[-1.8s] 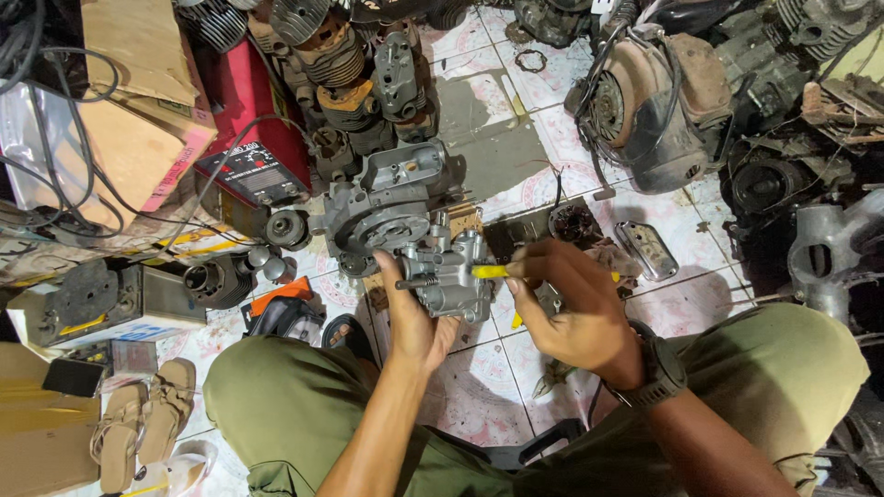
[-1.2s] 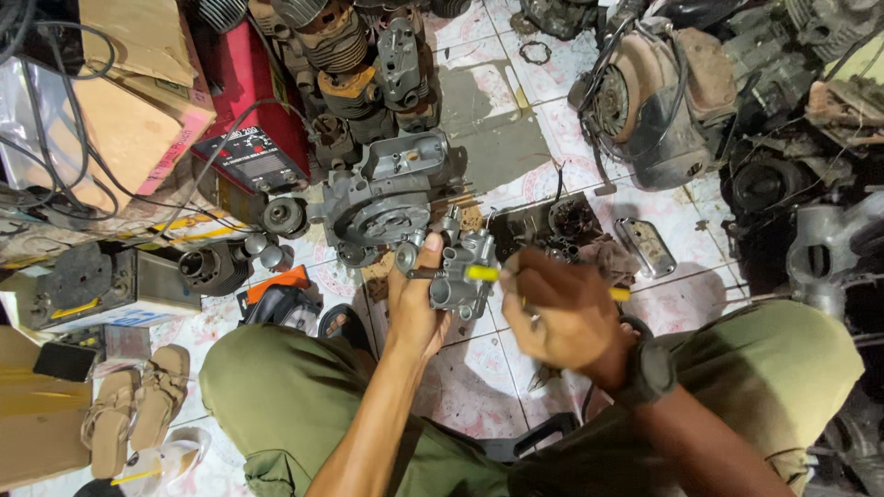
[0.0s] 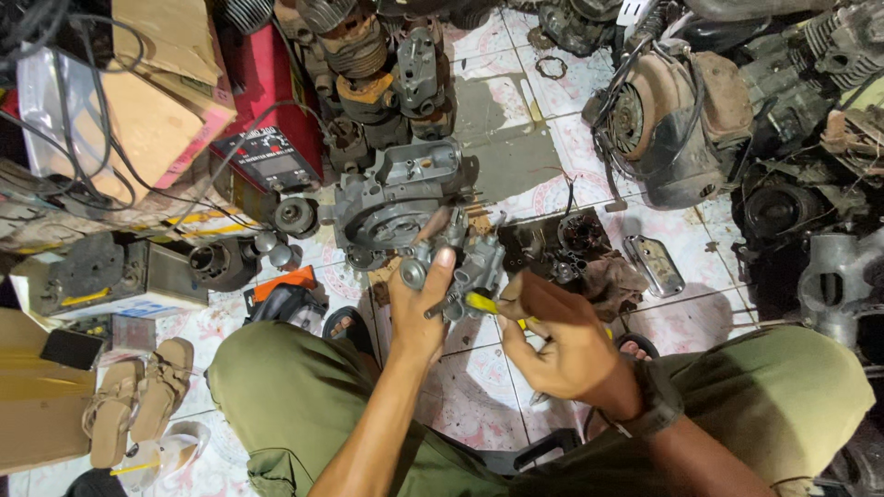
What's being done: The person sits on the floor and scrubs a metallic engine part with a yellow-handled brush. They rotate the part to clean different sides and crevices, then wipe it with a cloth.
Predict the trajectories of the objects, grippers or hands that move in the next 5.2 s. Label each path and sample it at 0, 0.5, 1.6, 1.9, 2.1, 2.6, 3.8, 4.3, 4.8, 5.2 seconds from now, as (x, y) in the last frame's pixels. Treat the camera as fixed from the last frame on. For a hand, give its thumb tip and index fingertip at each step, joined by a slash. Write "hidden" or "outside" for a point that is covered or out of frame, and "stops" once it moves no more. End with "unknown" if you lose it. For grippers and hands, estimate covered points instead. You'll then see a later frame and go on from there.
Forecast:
silver metal carburetor: (460, 271) (449, 267) (454, 265) (441, 261) (437, 258) (435, 260) (443, 267) (450, 278) (460, 271) (461, 283)
yellow-handled brush: (526, 323) (547, 300) (516, 323) (554, 281) (528, 294) (518, 332) (514, 342) (566, 279) (571, 263) (578, 274)
left hand: (444, 255)/(438, 221) (424, 250)/(425, 215) (431, 250)/(423, 212) (407, 247)/(415, 226) (397, 245)/(425, 239) (398, 245)/(423, 245) (414, 254)/(430, 247) (388, 256)/(465, 263) (425, 267)/(456, 223) (439, 267)/(454, 246)
right hand: (497, 325)/(509, 331) (539, 314)/(542, 309) (499, 329)/(502, 336) (557, 280)/(562, 272) (522, 298)/(525, 291) (491, 330)/(502, 343) (494, 330)/(501, 337) (541, 285)/(545, 269) (542, 275)/(544, 272) (533, 293)/(539, 291)

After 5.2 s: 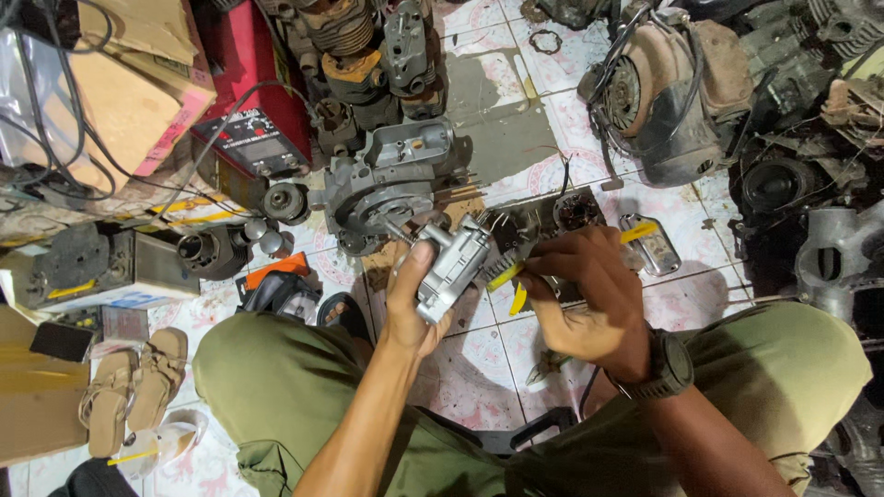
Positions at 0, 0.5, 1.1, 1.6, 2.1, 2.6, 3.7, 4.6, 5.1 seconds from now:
silver metal carburetor: (450, 268) (452, 274) (457, 275) (453, 272) (443, 271) (428, 271) (428, 263) (422, 269) (423, 270)
yellow-handled brush: (570, 257) (548, 268) (533, 283) (540, 276) (539, 277) (527, 288) (544, 300) stops
left hand: (426, 252)/(442, 230) (430, 257)/(434, 223) (441, 259)/(436, 224) (440, 264)/(435, 226) (431, 264)/(413, 231) (398, 257)/(401, 204) (432, 296)/(395, 214) (404, 257)/(412, 213) (401, 251)/(417, 221)
right hand: (523, 277)/(529, 275) (506, 296)/(503, 303) (497, 307)/(490, 308) (503, 300)/(493, 304) (509, 297)/(491, 301) (481, 319)/(483, 315) (492, 321)/(485, 329) (490, 320)/(488, 318) (509, 309)/(484, 320)

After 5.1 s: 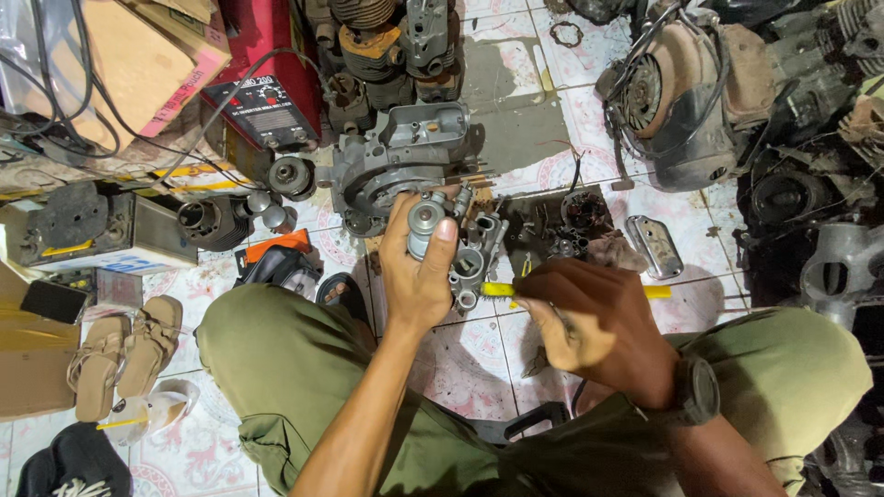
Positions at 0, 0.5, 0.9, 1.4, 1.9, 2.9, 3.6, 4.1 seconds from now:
silver metal carburetor: (461, 250) (467, 254) (472, 257) (470, 256) (468, 253) (481, 264) (485, 267) (486, 271)
yellow-handled brush: (575, 291) (593, 288) (588, 295) (599, 300) (591, 301) (602, 281) (596, 271) (612, 265)
left hand: (445, 229)/(455, 201) (448, 233)/(462, 196) (460, 236)/(471, 204) (455, 228)/(473, 198) (439, 220)/(464, 186) (469, 227)/(483, 236) (486, 225)/(497, 250) (492, 229)/(502, 251)
right hand: (543, 296)/(517, 306) (535, 313)/(534, 308) (527, 333)/(527, 316) (534, 321)/(534, 317) (532, 308)/(537, 310) (553, 308)/(551, 299) (550, 300)/(537, 296) (597, 326)/(551, 293)

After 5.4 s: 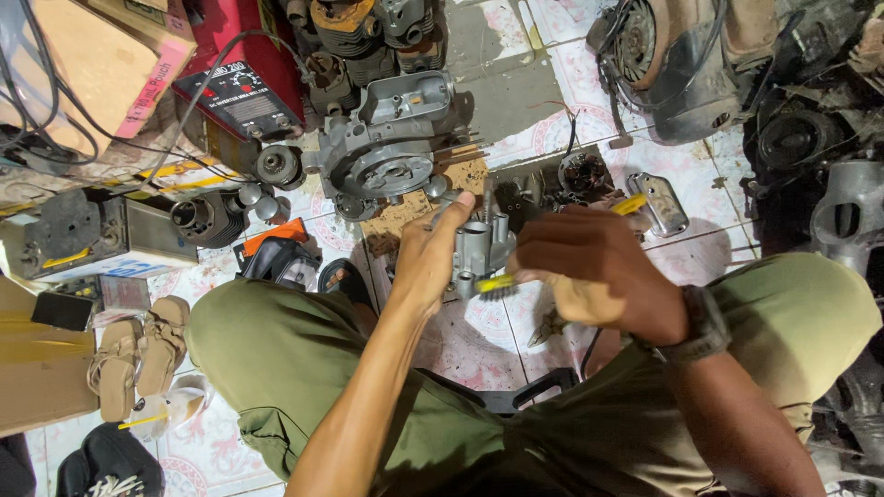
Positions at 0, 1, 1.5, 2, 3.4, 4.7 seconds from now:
silver metal carburetor: (472, 244) (456, 231) (464, 232) (466, 235) (477, 227) (483, 226)
yellow-handled brush: (561, 244) (558, 243) (549, 244) (565, 235) (560, 214) (591, 196)
left hand: (470, 201)/(475, 209) (438, 187)/(450, 191) (451, 199)/(456, 213) (440, 208)/(445, 219) (450, 186)/(431, 210) (453, 185)/(422, 212)
right hand: (542, 262)/(521, 282) (513, 255)/(517, 247) (492, 265)/(513, 280) (514, 263)/(531, 269) (520, 241)/(505, 257) (549, 216)/(549, 234)

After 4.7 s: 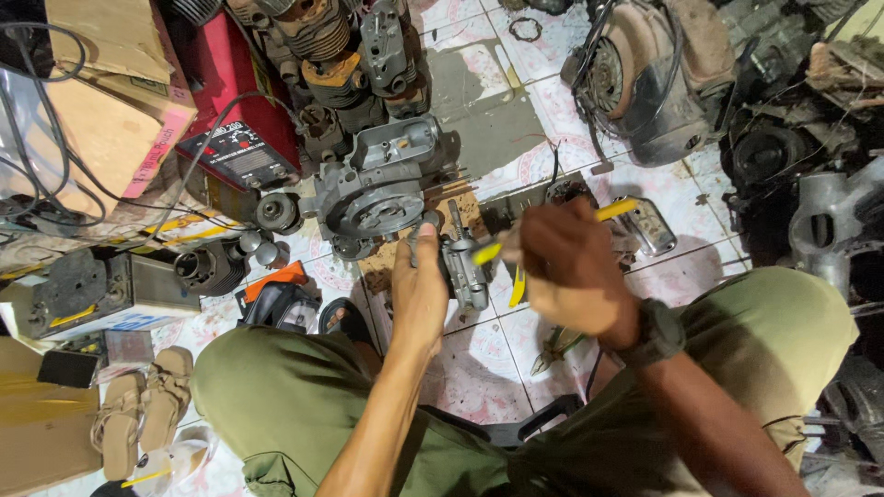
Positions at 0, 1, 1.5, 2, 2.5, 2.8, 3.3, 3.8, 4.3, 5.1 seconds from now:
silver metal carburetor: (460, 264) (463, 261) (453, 268) (445, 281) (439, 258) (431, 251) (434, 250) (434, 251) (426, 247) (429, 247)
yellow-handled brush: (554, 231) (537, 244) (555, 232) (560, 252) (518, 265) (502, 281) (487, 330) (491, 330) (496, 328) (498, 311)
left hand: (426, 230)/(404, 254) (430, 238)/(417, 252) (422, 230)/(463, 249) (407, 249)/(462, 256) (406, 235)/(445, 230) (405, 240)/(440, 229) (407, 237)/(420, 225) (411, 240)/(413, 221) (398, 236)/(415, 215) (398, 240)/(399, 211)
right hand: (518, 251)/(519, 268) (485, 270)/(498, 280) (525, 246)/(529, 234) (522, 263)/(518, 261) (504, 262)/(494, 258) (501, 276)/(503, 266) (467, 302)/(485, 311) (468, 308)/(487, 317) (472, 306)/(487, 305) (476, 305)/(482, 310)

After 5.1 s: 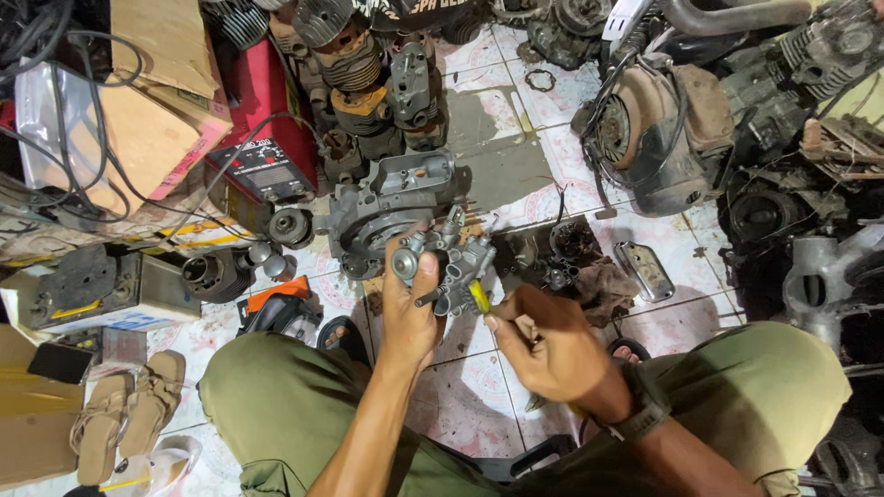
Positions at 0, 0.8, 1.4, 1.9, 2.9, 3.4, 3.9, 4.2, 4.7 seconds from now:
yellow-handled brush: (517, 337) (516, 333) (514, 325) (515, 328) (512, 319) (509, 318) (512, 324) (525, 319) (509, 341)
left hand: (429, 262)/(428, 235) (436, 263)/(439, 237) (430, 253)/(433, 247) (430, 255)/(434, 261) (431, 254)/(432, 257) (430, 249)/(429, 257) (434, 251)/(430, 259) (424, 253)/(431, 257) (433, 255)/(437, 244)
right hand: (497, 329)/(501, 335) (487, 325)/(492, 327) (486, 319)/(510, 329) (488, 318)/(509, 331) (493, 317)/(505, 336) (490, 310)/(502, 325) (490, 323)/(506, 335) (506, 313)/(522, 321) (488, 327)/(502, 331)

